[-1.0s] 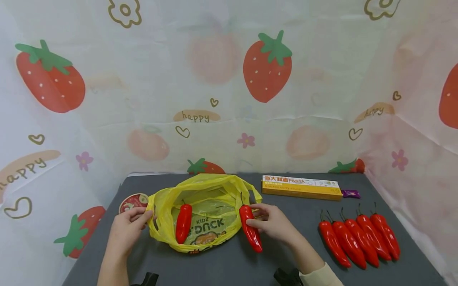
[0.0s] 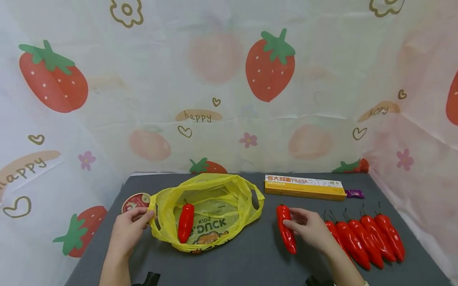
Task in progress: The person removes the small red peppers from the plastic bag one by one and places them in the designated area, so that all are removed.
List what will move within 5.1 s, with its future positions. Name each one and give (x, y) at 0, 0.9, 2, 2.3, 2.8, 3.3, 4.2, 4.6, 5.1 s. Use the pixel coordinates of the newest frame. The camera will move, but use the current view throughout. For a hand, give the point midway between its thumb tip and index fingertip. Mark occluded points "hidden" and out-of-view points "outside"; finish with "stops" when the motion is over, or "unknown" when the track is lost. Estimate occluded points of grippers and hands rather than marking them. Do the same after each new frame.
red chili pepper: (286, 229) (311, 240) (316, 245) (321, 246) stops
right hand: (279, 211) (301, 219) (304, 226) (308, 226) (305, 222) (288, 206) (258, 197) (243, 198) (222, 199)

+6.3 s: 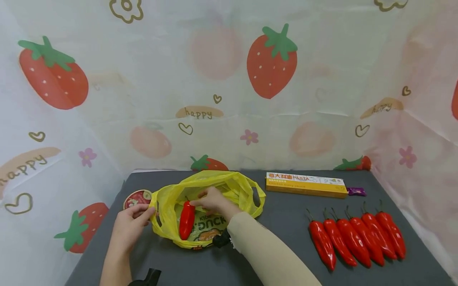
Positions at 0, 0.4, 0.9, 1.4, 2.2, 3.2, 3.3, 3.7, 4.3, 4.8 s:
red chili pepper: (187, 220) (187, 220) (191, 212) (199, 214) (210, 221) (234, 226) (237, 226) (252, 225) (274, 225) (290, 226)
right hand: (194, 196) (190, 203) (194, 195) (196, 197) (206, 203) (229, 204) (232, 204) (245, 205) (267, 203) (282, 204)

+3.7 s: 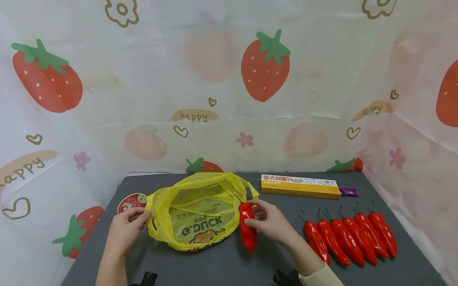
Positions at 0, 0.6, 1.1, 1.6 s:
red chili pepper: (248, 226) (269, 226) (285, 226) (299, 237)
right hand: (241, 206) (262, 204) (277, 205) (289, 216)

